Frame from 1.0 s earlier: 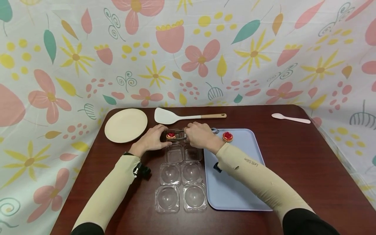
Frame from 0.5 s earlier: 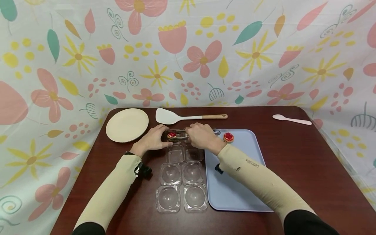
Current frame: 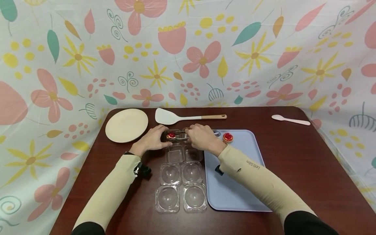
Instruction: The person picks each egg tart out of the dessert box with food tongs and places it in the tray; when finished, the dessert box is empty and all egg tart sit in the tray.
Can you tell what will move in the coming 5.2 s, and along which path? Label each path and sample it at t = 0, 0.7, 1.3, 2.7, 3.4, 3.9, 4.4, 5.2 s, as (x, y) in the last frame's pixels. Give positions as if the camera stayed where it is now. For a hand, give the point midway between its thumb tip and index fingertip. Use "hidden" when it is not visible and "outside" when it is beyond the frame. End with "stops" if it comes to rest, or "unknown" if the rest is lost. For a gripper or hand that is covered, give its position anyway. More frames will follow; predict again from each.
metal food tongs: (190, 135) (195, 133) (202, 133) (244, 143) (257, 150) (265, 154) (268, 157) (269, 158)
egg tart with red topping: (171, 136) (174, 133) (180, 131) (218, 134) (232, 138) (239, 142) (242, 146) (238, 151)
right hand: (195, 137) (199, 134) (207, 133) (247, 144) (261, 150) (268, 154) (270, 157) (271, 157)

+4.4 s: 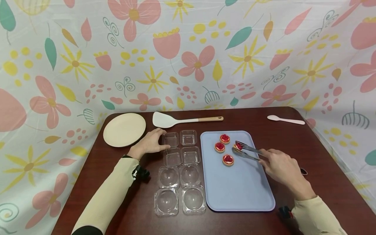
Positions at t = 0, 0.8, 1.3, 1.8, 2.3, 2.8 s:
metal food tongs: (263, 157) (265, 157) (269, 155) (274, 152) (281, 158) (284, 160)
right hand: (266, 157) (267, 156) (272, 153) (279, 153) (286, 154) (289, 158)

